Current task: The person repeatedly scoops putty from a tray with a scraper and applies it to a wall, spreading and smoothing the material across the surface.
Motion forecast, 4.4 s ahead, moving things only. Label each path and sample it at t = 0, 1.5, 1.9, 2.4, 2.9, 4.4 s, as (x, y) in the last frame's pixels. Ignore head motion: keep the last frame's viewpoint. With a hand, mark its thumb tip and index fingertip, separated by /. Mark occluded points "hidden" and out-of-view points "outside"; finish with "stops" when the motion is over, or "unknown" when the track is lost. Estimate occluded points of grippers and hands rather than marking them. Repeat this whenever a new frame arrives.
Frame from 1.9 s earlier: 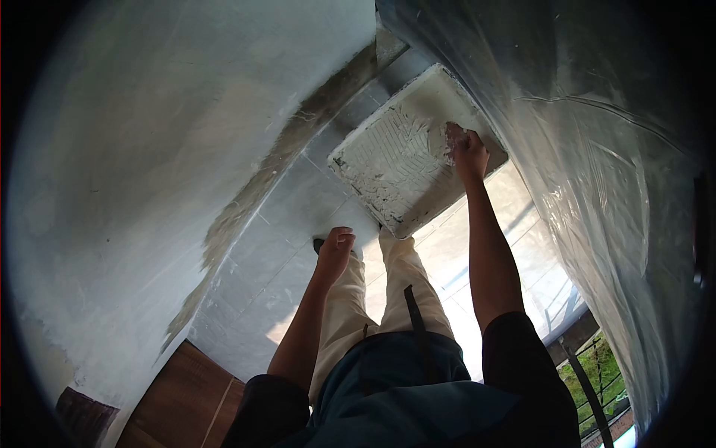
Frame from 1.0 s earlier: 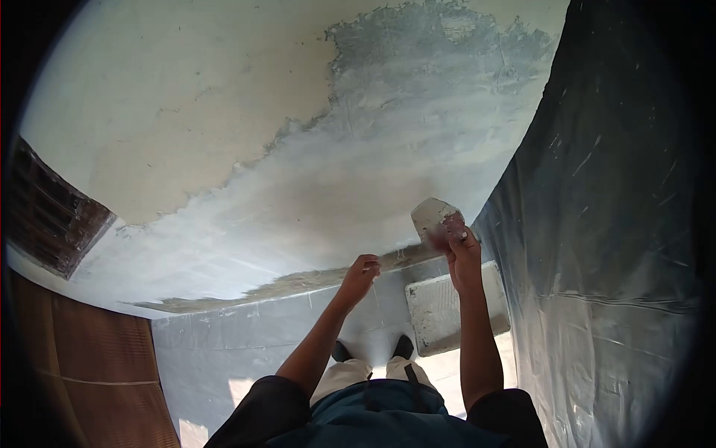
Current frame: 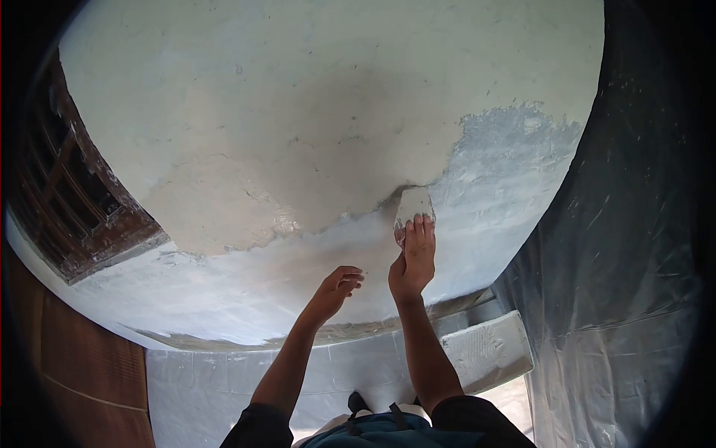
red putty scraper: (415, 215) (421, 211) (445, 191) (425, 179) (422, 177) (448, 192)
left hand: (355, 280)/(360, 273) (370, 262)/(368, 248) stops
right hand: (413, 243)/(410, 221) (442, 211)/(440, 193) (463, 193)/(465, 175) (447, 175)/(435, 158) (446, 169)/(436, 152) (466, 186)/(465, 179)

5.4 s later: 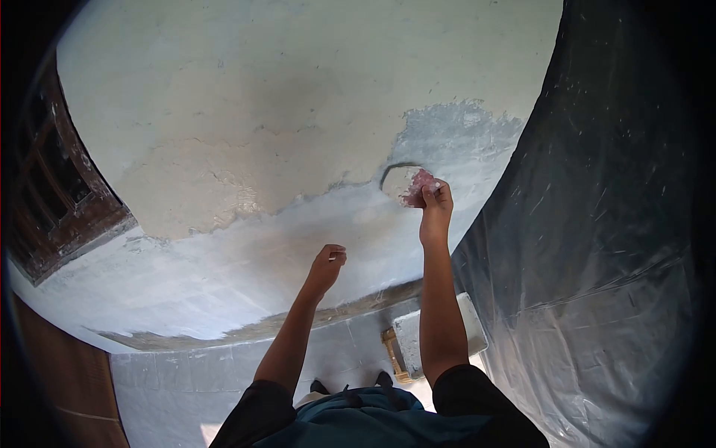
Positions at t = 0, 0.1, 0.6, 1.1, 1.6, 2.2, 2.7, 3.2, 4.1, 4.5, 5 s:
red putty scraper: (408, 186) (416, 207) (466, 292) (466, 327) (459, 325) (458, 324) (456, 322) (455, 328) (453, 322) (436, 276) (362, 218)
left hand: (343, 256)/(342, 250) (356, 267)/(357, 261) (411, 313)/(409, 309) (415, 342)/(412, 340) (405, 353)/(401, 353) (402, 354)/(398, 352) (390, 358)/(387, 357) (389, 360)/(386, 359) (370, 351)/(366, 348) (344, 304)/(343, 299) (300, 253)/(302, 247)
right hand: (425, 185)/(425, 180) (432, 207)/(432, 202) (476, 292)/(477, 289) (475, 324)/(476, 321) (467, 324)/(469, 321) (464, 320)/(466, 317) (463, 318)/(462, 313) (461, 323)/(462, 318) (461, 321)/(461, 319) (447, 282)/(443, 274) (373, 238)/(373, 222)

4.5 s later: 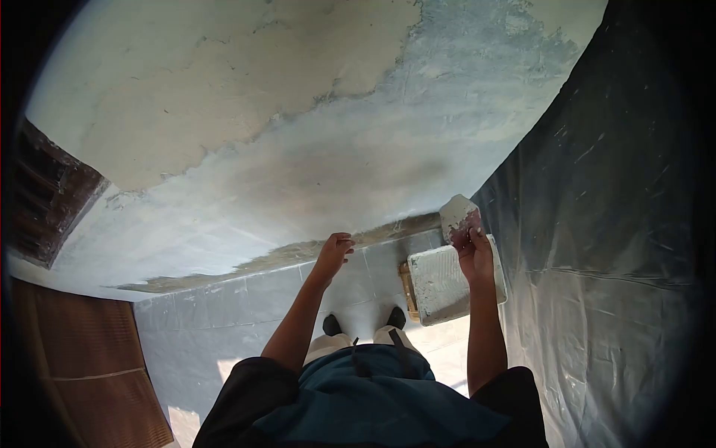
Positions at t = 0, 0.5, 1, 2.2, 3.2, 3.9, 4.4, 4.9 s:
red putty scraper: (460, 218) (357, 141) (340, 124) (361, 129) (337, 91) (380, 66) (375, 100) (382, 93)
left hand: (348, 243)/(349, 236) (288, 186)/(294, 177) (288, 188)/(292, 180) (311, 180)/(311, 176) (313, 164)/(311, 161) (311, 164)/(311, 161) (309, 169)/(311, 166) (313, 169)/(312, 169)
right hand: (472, 228)/(469, 217) (371, 169)/(373, 146) (335, 157)/(321, 141) (381, 139)/(373, 124) (361, 75)/(350, 59) (394, 60)/(393, 44) (402, 95)/(402, 84) (405, 91)/(406, 81)

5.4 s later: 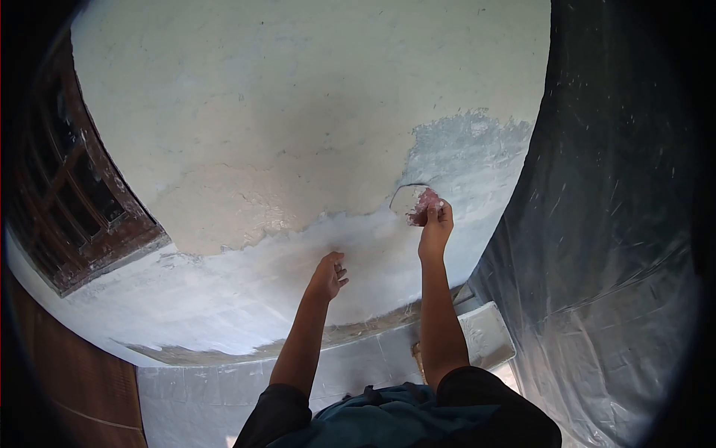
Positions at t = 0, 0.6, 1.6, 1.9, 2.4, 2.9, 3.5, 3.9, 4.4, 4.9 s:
red putty scraper: (416, 205) (398, 204) (391, 206) (385, 201) (406, 195) (415, 195) (416, 199) (388, 199) (399, 198) (410, 209)
right hand: (431, 202)/(430, 196) (414, 202)/(412, 196) (407, 204)/(407, 197) (403, 197)/(402, 191) (421, 195)/(421, 190) (433, 192)/(432, 187) (433, 195)/(432, 190) (407, 196)/(405, 191) (415, 196)/(413, 192) (428, 207)/(425, 203)

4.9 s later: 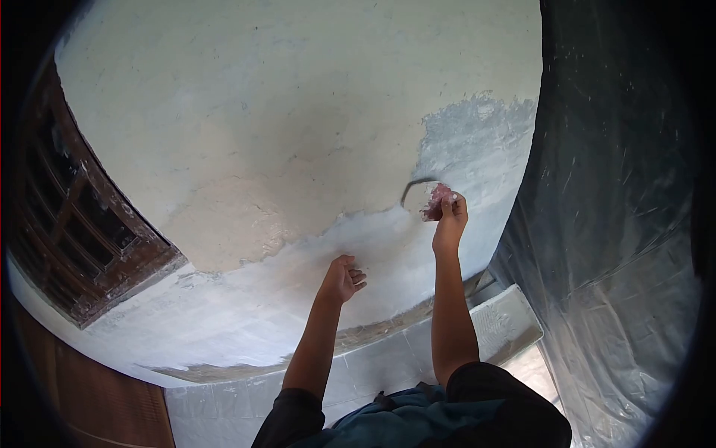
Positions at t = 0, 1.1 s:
red putty scraper: (427, 200) (391, 212)
right hand: (444, 196)/(441, 193) (406, 207)/(406, 201)

